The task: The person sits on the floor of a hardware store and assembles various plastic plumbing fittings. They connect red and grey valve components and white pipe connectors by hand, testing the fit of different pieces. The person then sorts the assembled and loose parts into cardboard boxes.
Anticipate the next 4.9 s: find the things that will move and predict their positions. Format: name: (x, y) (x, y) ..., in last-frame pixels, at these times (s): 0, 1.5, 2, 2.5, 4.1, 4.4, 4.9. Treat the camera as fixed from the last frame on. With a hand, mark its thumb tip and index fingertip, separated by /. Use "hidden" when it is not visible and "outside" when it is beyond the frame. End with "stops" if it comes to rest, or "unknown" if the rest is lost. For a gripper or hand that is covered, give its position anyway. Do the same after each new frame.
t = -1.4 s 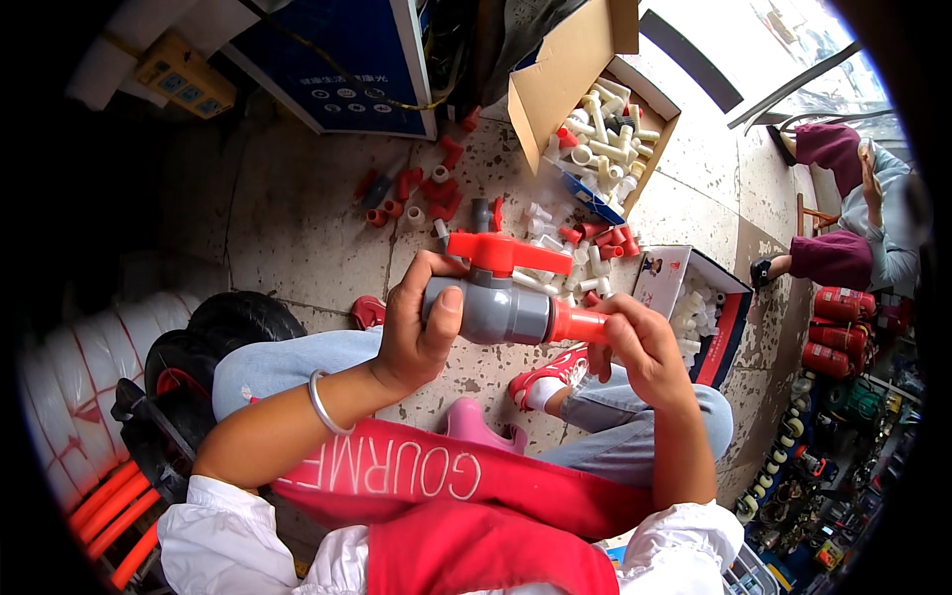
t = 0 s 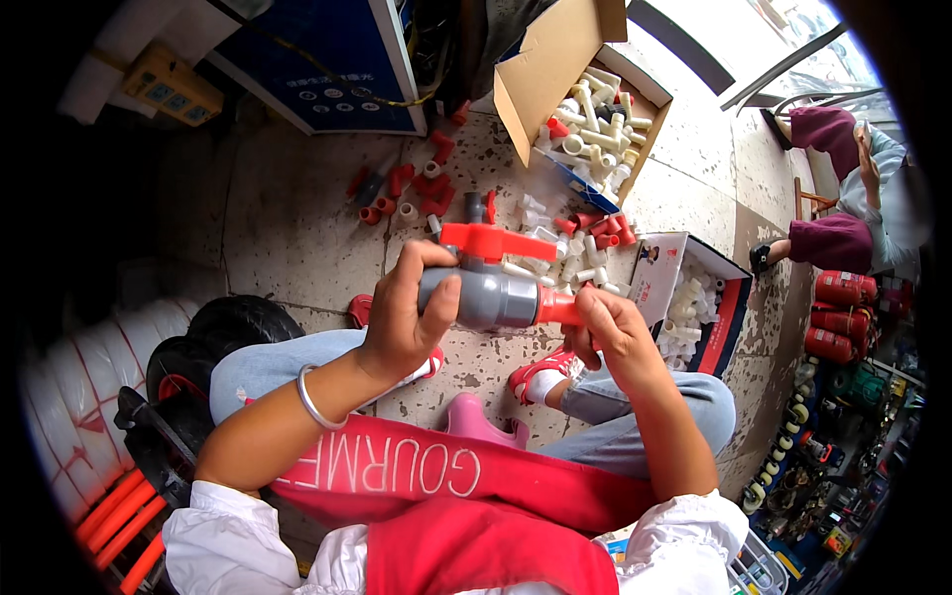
grey ball valve with red handle: (479, 293) (385, 256) (404, 257) stops
red hose connector: (561, 308) (373, 238) (409, 254) (398, 255) (398, 255) (398, 255) hidden
left hand: (464, 277)/(447, 257) (392, 246)/(384, 232) (406, 262)/(408, 246) (364, 221)/(356, 208) (400, 252)/(409, 234) (435, 352)/(448, 320) (419, 330)/(427, 279)
right hand: (578, 299)/(571, 321) outside unknown

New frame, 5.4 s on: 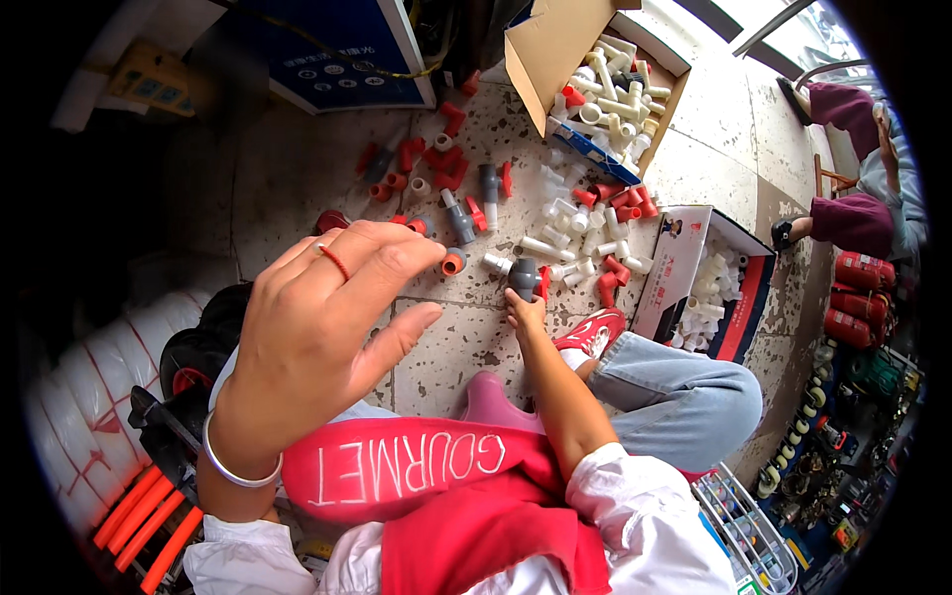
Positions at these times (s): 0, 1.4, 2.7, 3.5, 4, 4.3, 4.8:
grey ball valve with red handle: (524, 280) (200, 150) (372, 269) (383, 241) (399, 238) (409, 255) (414, 239)
white barbed hose connector: (419, 189) hidden (610, 397) outside hidden hidden outside
left hand: (413, 313)/(420, 256) (177, 165)/(213, 143) (361, 227)/(354, 167) (346, 196)/(354, 163) (349, 200)/(361, 160) (354, 228)/(346, 171) unknown
right hand: (504, 289)/(516, 298) (423, 195)/(428, 176) (593, 268)/(582, 231) (592, 264)/(592, 232) (574, 286)/(594, 222) (585, 279)/(572, 264) (598, 267)/(578, 246)

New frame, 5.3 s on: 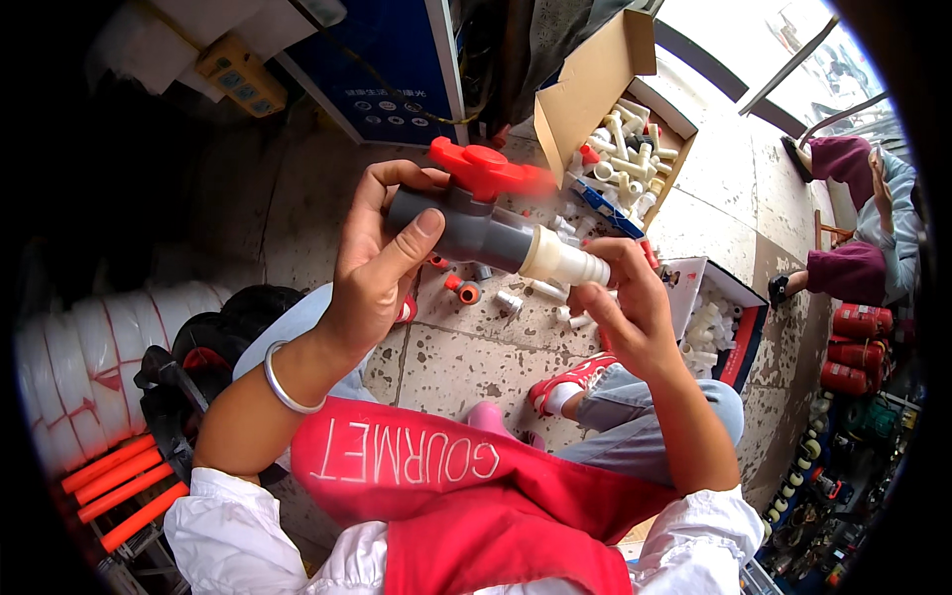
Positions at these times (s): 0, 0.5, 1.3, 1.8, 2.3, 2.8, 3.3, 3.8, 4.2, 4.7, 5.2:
grey ball valve with red handle: (466, 226) (468, 234) (474, 238) (468, 242) (468, 235) (455, 339) (468, 324) stops
white barbed hose connector: (565, 262) (557, 270) (558, 282) (539, 285) (530, 283) (484, 345) (496, 322) stops
handful of translucent white fittings: hidden hidden hidden hidden hidden (561, 272) (561, 272) (579, 276) (577, 281) (713, 312) hidden
left hand: (431, 213)/(426, 177) (440, 219)/(437, 185) (445, 216)/(442, 185) (448, 214)/(441, 190) (377, 162)/(368, 120) (370, 194)/(359, 158) (429, 225)/(424, 193) (471, 239)/(470, 208) (489, 242)/(489, 212) (527, 275)/(528, 245) (504, 277)/(503, 248)
right hand: (605, 267)/(570, 266) (593, 271)/(561, 283) (577, 284)/(558, 284) (540, 309)/(559, 281) (555, 293)/(541, 306) (490, 354)/(506, 357) (516, 311)/(522, 297) (563, 283)/(567, 270) (564, 297)/(568, 283) (696, 304)/(717, 317) (569, 303)/(581, 284)

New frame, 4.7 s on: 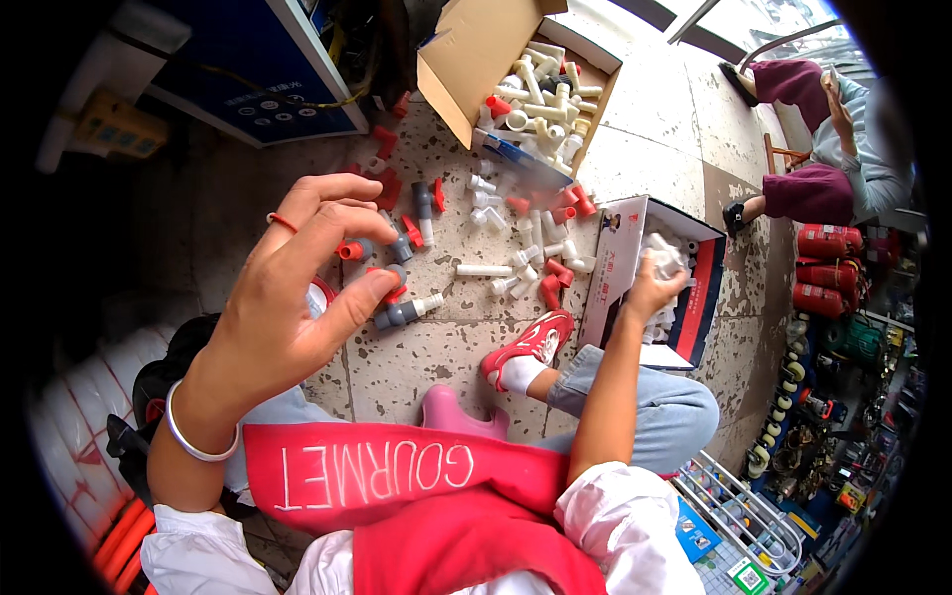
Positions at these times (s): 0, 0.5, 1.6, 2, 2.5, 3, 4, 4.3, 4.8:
handful of white elbow fittings: (516, 274) (518, 260) (633, 244) hidden hidden hidden hidden hidden hidden
white plastic elbow fitting: hidden hidden (533, 226) (525, 220) (701, 262) hidden hidden hidden hidden
bunch of translucent white connectors: (485, 198) (485, 198) (485, 198) (485, 198) (485, 198) (485, 184) (629, 261) (691, 255) hidden
left hand: (389, 280)/(386, 241) (373, 283)/(369, 247) (397, 303)/(397, 261) (385, 294)/(383, 259) (389, 322)/(396, 280) (369, 307)/(373, 261) (605, 242)/(593, 228) (553, 236)/(549, 217) (529, 174)/(533, 152)
right hand: (644, 249)/(671, 260) (506, 267)/(516, 245) (616, 248)/(633, 232) (506, 249)/(516, 226) (650, 252)/(680, 255) (476, 209)/(493, 163) (605, 297)/(601, 235) (664, 280)/(688, 245) (580, 196)/(587, 176)

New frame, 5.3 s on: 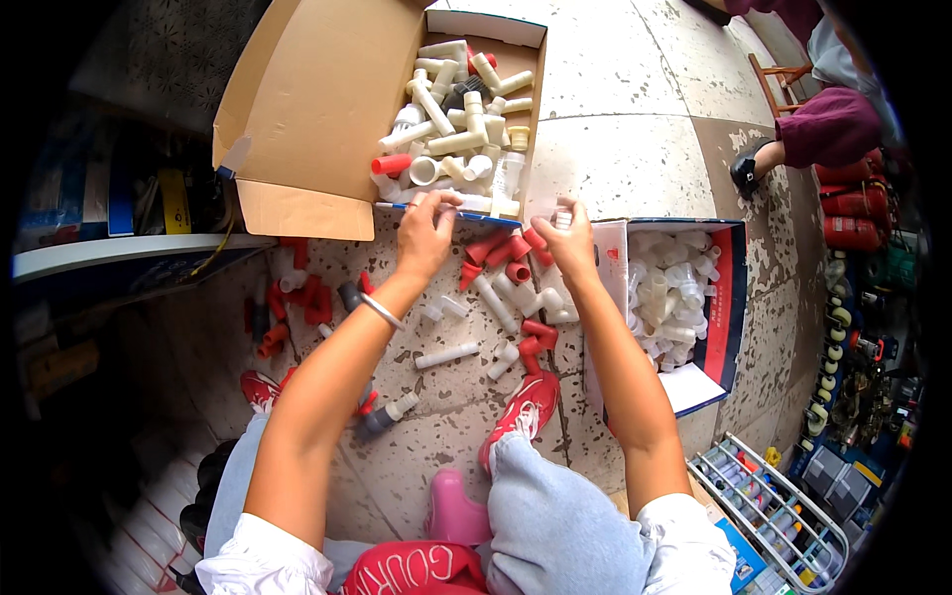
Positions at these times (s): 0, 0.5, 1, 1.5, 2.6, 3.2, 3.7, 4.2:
handful of clear plastic fittings: (562, 220) (614, 275) hidden hidden hidden hidden hidden hidden
straight white pipe: (446, 356) (446, 356) (446, 356) (446, 356) (458, 348) (472, 347) (460, 330) (460, 330)
straight white pipe: (495, 303) (495, 303) (495, 303) (495, 303) (495, 303) (495, 303) (471, 330) (480, 323)
left hand: (460, 213)/(459, 202) (533, 315)/(535, 292) (443, 325)/(451, 297) (451, 325)/(446, 298) (455, 357)/(452, 340) (481, 342)/(477, 335) (458, 327)/(442, 314) (461, 292)/(470, 263)
right hand: (539, 218)/(549, 205) (617, 276)/(620, 252) (535, 190)/(536, 169) (533, 180)/(530, 165) (519, 360)/(518, 338) (515, 355)/(515, 342) (490, 376)/(488, 367) (505, 366)/(508, 343)

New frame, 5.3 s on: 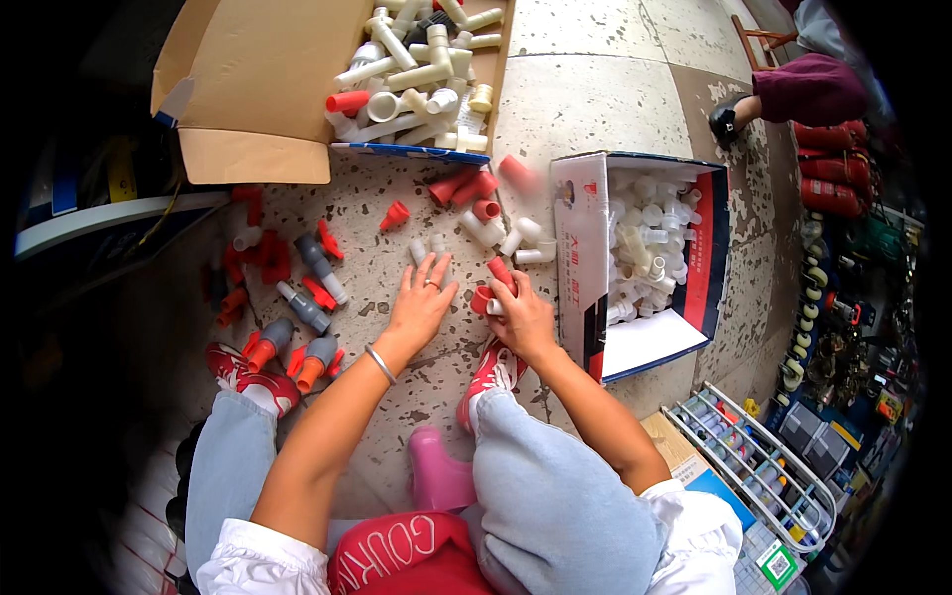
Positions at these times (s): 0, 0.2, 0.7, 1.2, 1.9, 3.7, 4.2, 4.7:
straight white pipe: (421, 257) (421, 257) (421, 257) (421, 257) (421, 257) (421, 257) (421, 266) (404, 353)
straight white pipe: (442, 254) (442, 254) (442, 254) (442, 254) (442, 254) (442, 254) (434, 254) (418, 329)
bunch of red and white elbows: (494, 289) (623, 302) (618, 298) (618, 298) (618, 298) hidden hidden hidden
bunch of red pipe fittings: (454, 186) (454, 186) (454, 186) (449, 189) (570, 233) hidden hidden hidden
handful of red and white fittings: (485, 219) (485, 219) (485, 219) (470, 220) (674, 287) hidden hidden hidden
left hand: (436, 304)/(453, 283) (431, 304)/(445, 286) (434, 293)/(444, 269) (434, 224)/(448, 205) (561, 295)/(582, 260) (229, 376)/(220, 352) (229, 331)/(222, 315) (244, 326)/(238, 313)
right hand: (495, 321)/(495, 286) (592, 315)/(623, 291) (493, 239)/(509, 194) (466, 242)/(454, 223) (637, 301)/(665, 268) (614, 262)/(653, 233) (428, 275)/(438, 226) (404, 354)/(387, 345)

